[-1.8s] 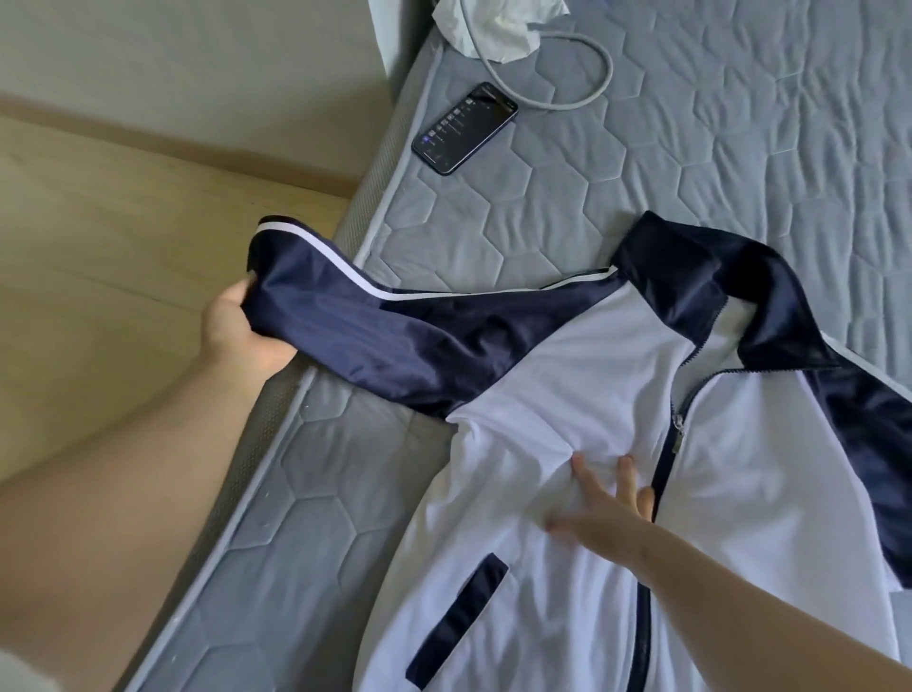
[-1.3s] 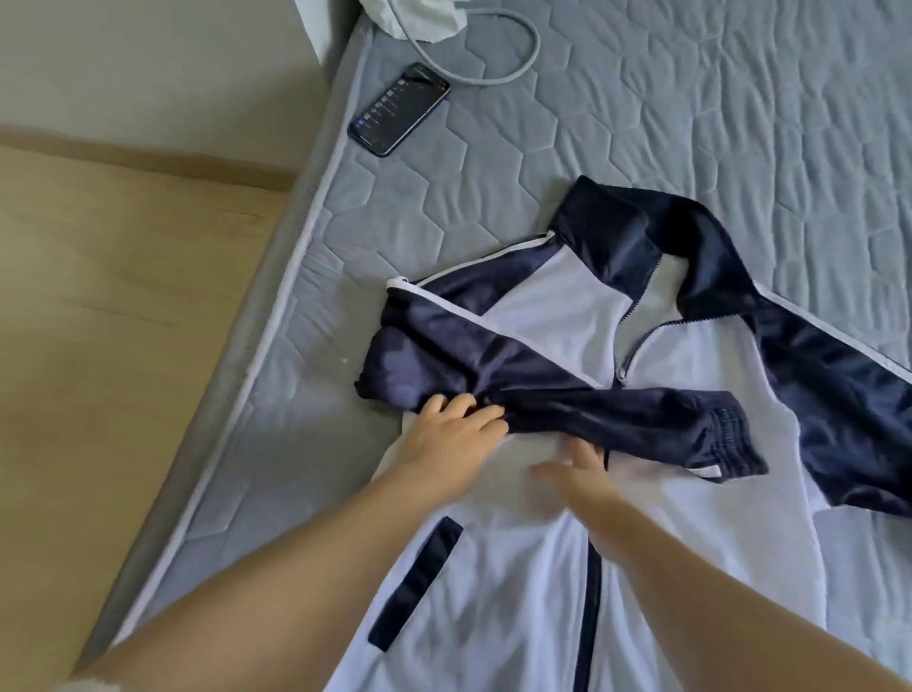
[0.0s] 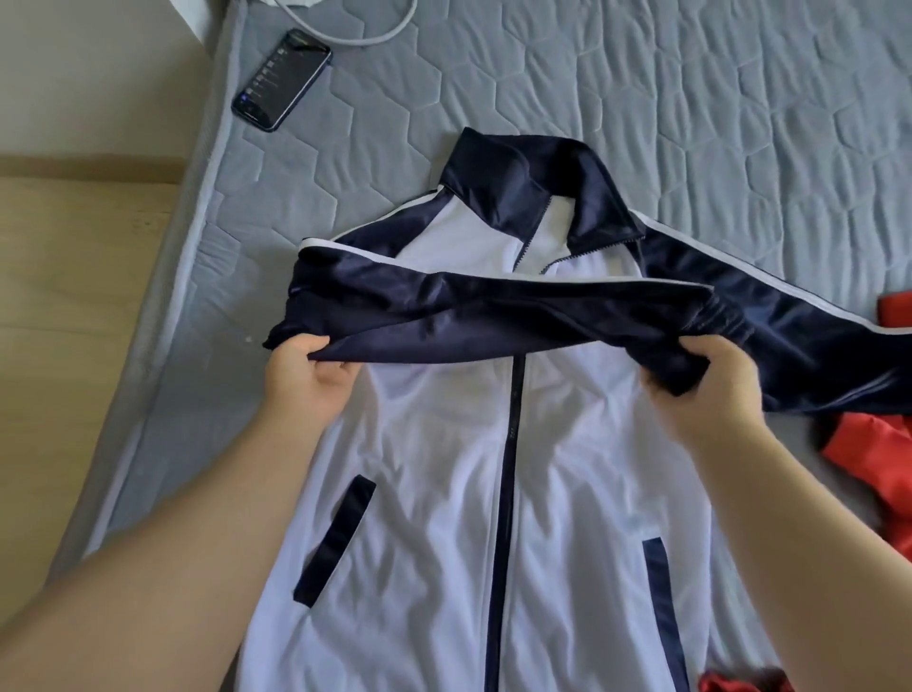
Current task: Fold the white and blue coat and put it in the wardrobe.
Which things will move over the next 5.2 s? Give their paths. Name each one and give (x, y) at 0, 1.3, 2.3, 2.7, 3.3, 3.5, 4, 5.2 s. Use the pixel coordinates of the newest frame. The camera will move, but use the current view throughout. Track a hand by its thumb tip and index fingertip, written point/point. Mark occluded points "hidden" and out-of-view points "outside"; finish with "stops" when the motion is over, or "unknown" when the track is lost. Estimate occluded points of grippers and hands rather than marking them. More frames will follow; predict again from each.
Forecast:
white and navy zip-up coat: (506, 407) (508, 408) (520, 420) (528, 424) (515, 426) (518, 422) (537, 423) (510, 410)
left hand: (341, 342)/(338, 308) (641, 459)/(637, 396) (511, 353)/(543, 278) (594, 276)/(567, 290) (529, 354)/(484, 359) (578, 381)/(548, 391) (554, 299)/(541, 310) (445, 433)/(424, 425)
right hand: (669, 323)/(689, 322) (833, 373)/(843, 374) (654, 392)/(633, 398) (741, 354)/(694, 336) (724, 426)/(731, 422) (705, 407)/(709, 429) (765, 368)/(748, 353) (519, 424)/(531, 370)

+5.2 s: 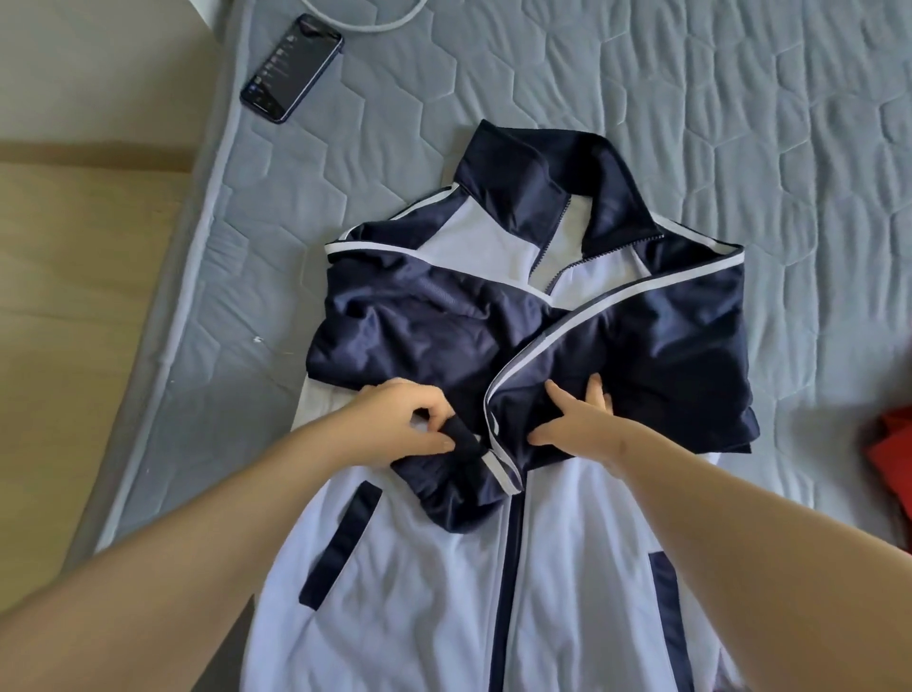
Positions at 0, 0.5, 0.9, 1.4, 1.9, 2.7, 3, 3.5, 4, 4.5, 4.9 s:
white and navy zip-up coat: (520, 421) (511, 423) (509, 419) (511, 454) (516, 468) (513, 481) (493, 626) outside (527, 550) (525, 467) (524, 472)
left hand: (453, 444)/(432, 437) (306, 333)/(330, 332) (294, 305)/(315, 271) (416, 530)/(444, 484) outside outside outside outside (399, 495)/(415, 386) (312, 492)/(262, 436) (301, 514)/(299, 506)
right hand: (529, 434)/(543, 376) (550, 345)/(553, 305) (542, 315)/(572, 261) (502, 565)/(508, 502) outside outside outside outside (688, 616)/(676, 478) (482, 661)/(500, 677) (512, 588)/(527, 587)

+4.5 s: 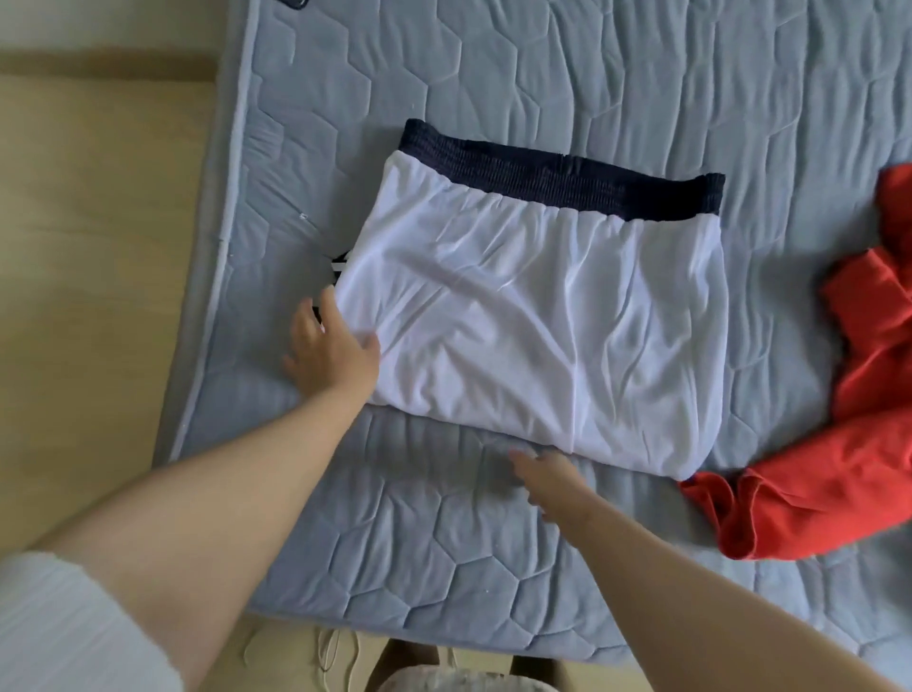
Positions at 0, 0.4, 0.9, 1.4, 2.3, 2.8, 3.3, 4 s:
white and navy zip-up coat: (539, 307) (537, 315) (585, 427) (602, 461) (606, 480) (655, 339) (520, 454) (542, 454)
left hand: (367, 330)/(323, 286) (356, 356)/(350, 357) (423, 348)/(376, 310) (509, 360)/(494, 365) (564, 439)/(547, 413) (539, 297)/(546, 256) (407, 515)/(389, 466) (543, 397)/(535, 348)
right hand: (507, 447)/(519, 466) (528, 401)/(539, 408) (635, 511)/(647, 507) (679, 534)/(682, 531) (713, 509)/(683, 531) (853, 366)/(792, 379) (612, 522)/(619, 524) (624, 464)/(627, 460)

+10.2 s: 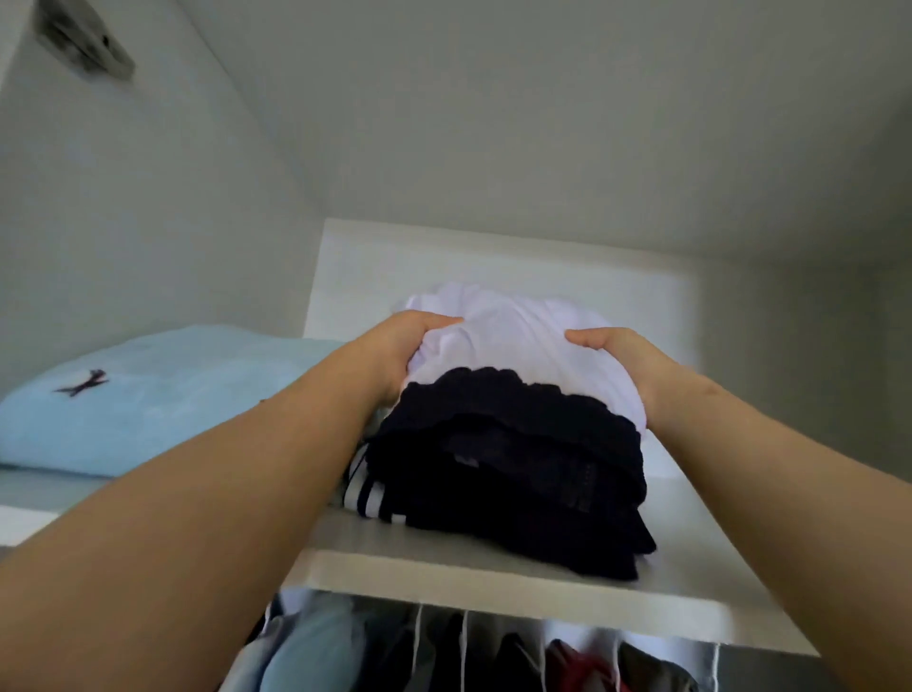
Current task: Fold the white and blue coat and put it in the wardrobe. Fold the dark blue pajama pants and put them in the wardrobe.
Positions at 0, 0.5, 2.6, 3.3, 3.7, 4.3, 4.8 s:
white and navy zip-up coat: (513, 399) (490, 430) (499, 460) (404, 470) hidden hidden hidden
left hand: (464, 332)/(475, 345) (423, 388)/(426, 363) (454, 435)/(444, 457) (760, 626)/(764, 666) unknown
right hand: (560, 340)/(542, 362) (543, 412)/(539, 398) (534, 456)/(521, 481) outside unknown

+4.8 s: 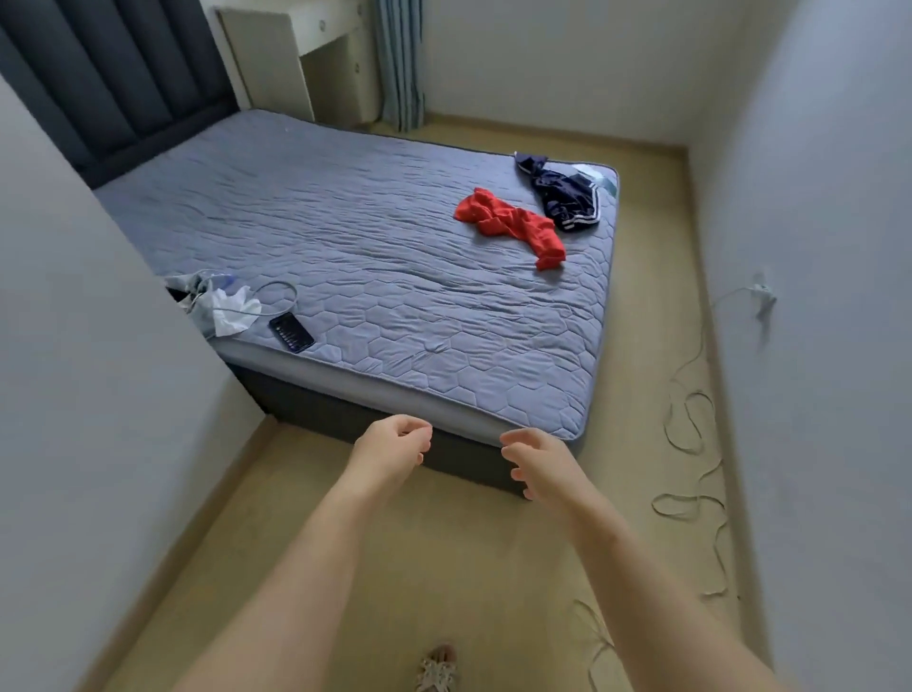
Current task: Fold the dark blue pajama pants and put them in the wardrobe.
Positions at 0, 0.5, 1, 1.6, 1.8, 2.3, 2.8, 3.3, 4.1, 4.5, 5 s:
dark blue pajama pants with white stripes: (564, 194) (564, 194) (564, 194) (564, 194) (564, 194) (564, 194) (564, 194) (565, 190) (567, 151) (577, 168) (583, 168)
left hand: (426, 425)/(436, 428) (578, 364)/(583, 368) (690, 262)/(697, 264) (671, 184)/(679, 181) (659, 153)/(662, 156) (591, 166)/(595, 165) (571, 192)/(570, 192) (575, 213)/(576, 212) (572, 130)/(556, 133) (598, 103)/(582, 98) (587, 86)/(571, 101)
right hand: (505, 448)/(493, 434) (623, 400)/(616, 394) (756, 280)/(742, 281) (726, 193)/(718, 194) (704, 170)/(696, 171) (628, 163)/(622, 165) (590, 186)/(582, 191) (598, 206)/(593, 207) (583, 155)/(567, 155) (584, 139)/(557, 127) (584, 118)/(574, 101)

